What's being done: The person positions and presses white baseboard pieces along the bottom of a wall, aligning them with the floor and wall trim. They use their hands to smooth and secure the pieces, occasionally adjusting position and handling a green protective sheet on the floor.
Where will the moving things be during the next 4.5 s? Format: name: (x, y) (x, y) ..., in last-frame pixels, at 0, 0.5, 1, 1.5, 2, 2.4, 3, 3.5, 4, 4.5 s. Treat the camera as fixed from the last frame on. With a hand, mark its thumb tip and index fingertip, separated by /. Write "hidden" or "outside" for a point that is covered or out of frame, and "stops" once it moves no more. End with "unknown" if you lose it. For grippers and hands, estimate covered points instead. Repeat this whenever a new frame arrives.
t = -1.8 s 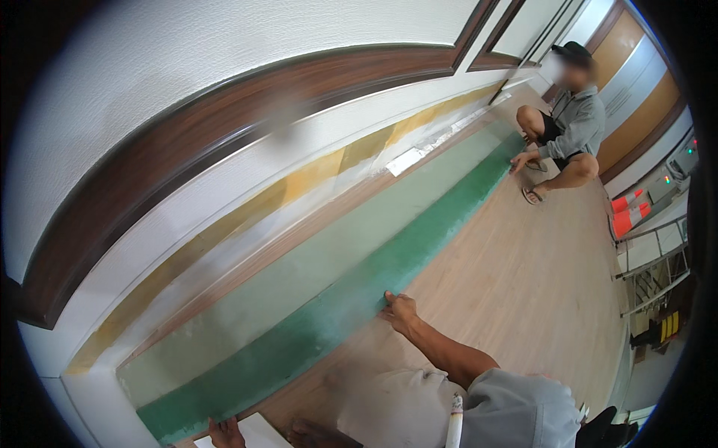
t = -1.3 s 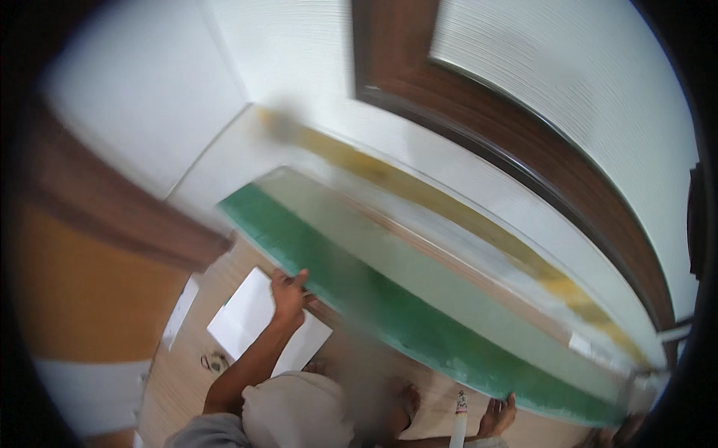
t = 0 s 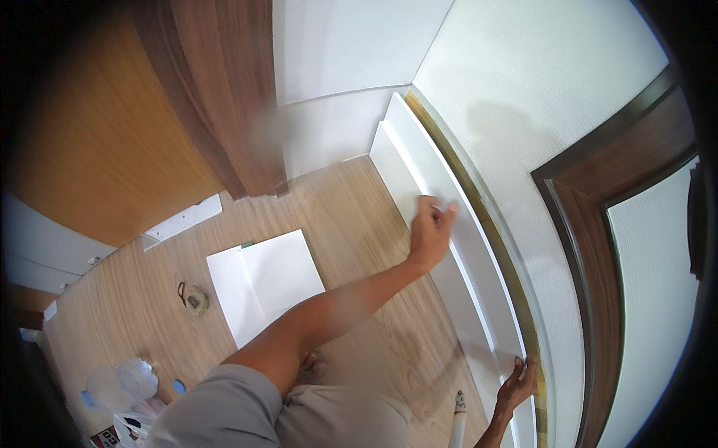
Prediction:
long white baseboard with green back: (471, 274) (472, 270) (472, 266) (469, 265) (472, 262) (474, 267) (481, 276) (473, 267) (470, 255) (480, 221)
left hand: (458, 207)/(434, 206) (437, 186)/(404, 188) (435, 181)/(402, 180) (433, 177)/(401, 177) unknown
right hand: (520, 362)/(527, 358) (528, 356)/(534, 353) (527, 356)/(534, 351) (526, 354)/(533, 348) (530, 351)/(535, 346) (531, 350)/(536, 346) (528, 351)/(538, 343) (526, 363)/(536, 353) (478, 308)/(480, 294) (387, 154)/(398, 160)

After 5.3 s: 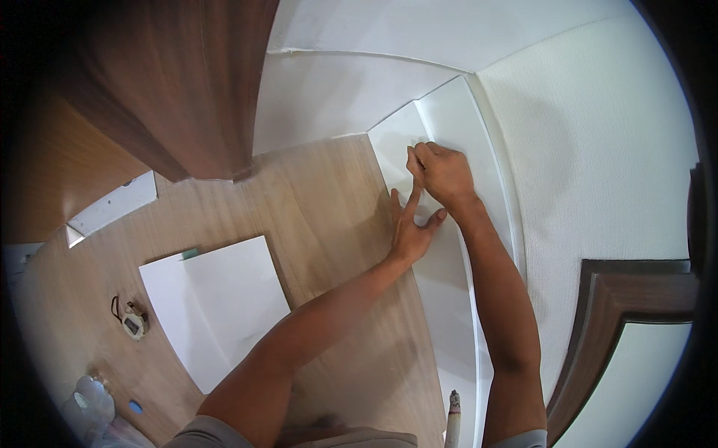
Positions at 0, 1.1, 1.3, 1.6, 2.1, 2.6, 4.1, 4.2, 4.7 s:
left hand: (446, 215)/(417, 179) (437, 208)/(426, 164) (440, 213)/(423, 157) (446, 214)/(422, 148) (446, 216)/(422, 148) (440, 209)/(401, 147) (438, 171)/(466, 133) (453, 182)/(464, 133) (420, 180)/(445, 152)
right hand: (410, 155)/(419, 159) (371, 142)/(390, 154) (398, 146)/(409, 148) (414, 143)/(421, 144) (414, 142)/(420, 143) (410, 174)/(421, 174) (425, 150)/(437, 159) (395, 128)/(407, 136) (407, 99)/(414, 108)

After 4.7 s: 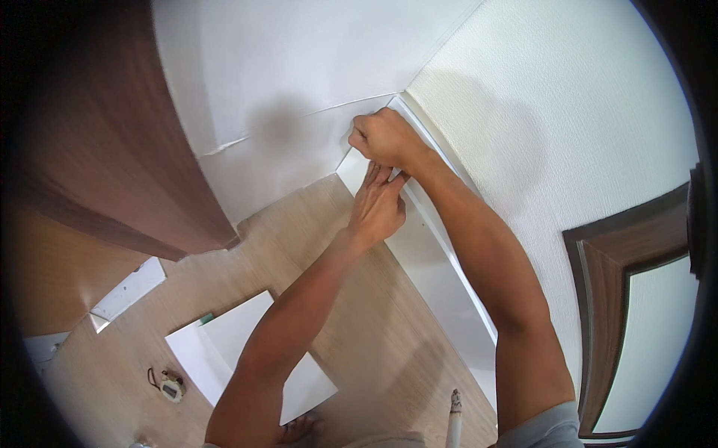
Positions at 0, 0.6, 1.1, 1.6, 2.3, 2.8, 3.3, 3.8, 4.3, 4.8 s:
long white baseboard with green back: (449, 267) (449, 274) (443, 275) (481, 291) (510, 330) (509, 335) (518, 344) (512, 346) (505, 362) (515, 387)
left hand: (391, 202)/(407, 169) (395, 222)/(414, 187) (392, 220)/(410, 187) (399, 215)/(423, 168) (449, 232)/(468, 208) (461, 269)/(493, 260) (463, 269)/(494, 259) (456, 267)/(485, 255) (464, 272)/(488, 267) (459, 264)/(483, 265)
right hand: (356, 133)/(367, 137) (359, 150)/(371, 150) (376, 162)/(385, 161) (440, 260)/(452, 271) (451, 317)/(466, 315) (449, 315)/(462, 311) (457, 329)/(470, 328) (454, 338)/(465, 337) (433, 430)/(442, 430) (514, 392)/(509, 393)

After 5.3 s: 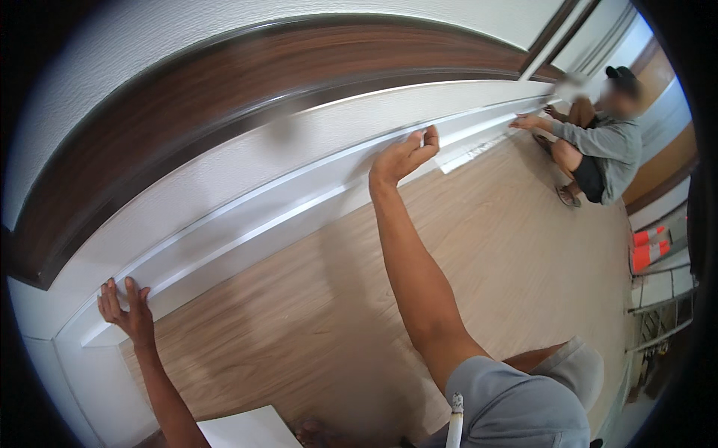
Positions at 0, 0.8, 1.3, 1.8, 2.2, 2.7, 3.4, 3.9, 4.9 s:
long white baseboard with green back: (342, 188) (297, 209) (312, 201) (323, 196) (338, 188) (359, 175) (377, 161) (393, 157) (433, 142)
left hand: (142, 287)/(127, 277) (250, 273)/(263, 255) (247, 265)/(245, 261) (242, 260)/(239, 263) (237, 265)/(237, 263) (246, 250)/(250, 246) (279, 238)/(279, 229) (265, 223)/(293, 204) (289, 204)/(317, 191)
right hand: (419, 133)/(429, 129) (414, 128)/(424, 129) (271, 286)/(279, 278) (287, 265)/(295, 258) (307, 253)/(312, 243) (304, 244)/(311, 235) (332, 224)/(338, 213) (357, 216)/(357, 207) (473, 124)/(481, 126)

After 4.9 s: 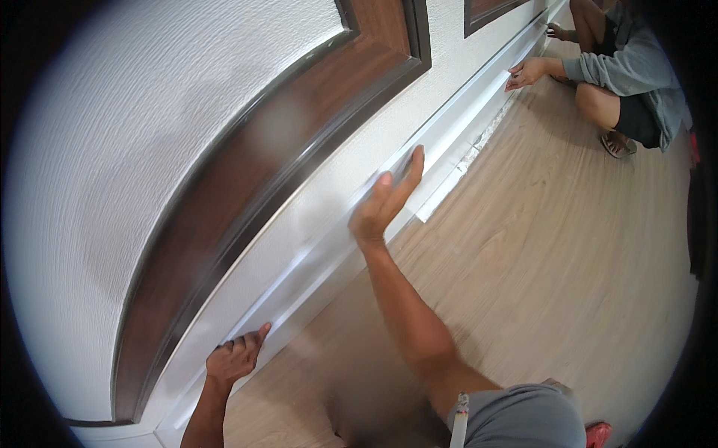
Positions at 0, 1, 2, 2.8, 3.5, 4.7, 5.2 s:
long white baseboard with green back: (359, 230) (412, 185) (452, 148) (447, 147) (456, 131) (458, 135) (456, 137)
left hand: (248, 341)/(263, 326) (313, 300)/(308, 290) (310, 291)/(308, 281) (308, 296)/(304, 283) (308, 294)/(303, 283) (310, 292)/(307, 272) (310, 293)/(309, 272)
right hand: (401, 181)/(431, 159) (405, 138)/(432, 125) (434, 112)/(459, 102) stops

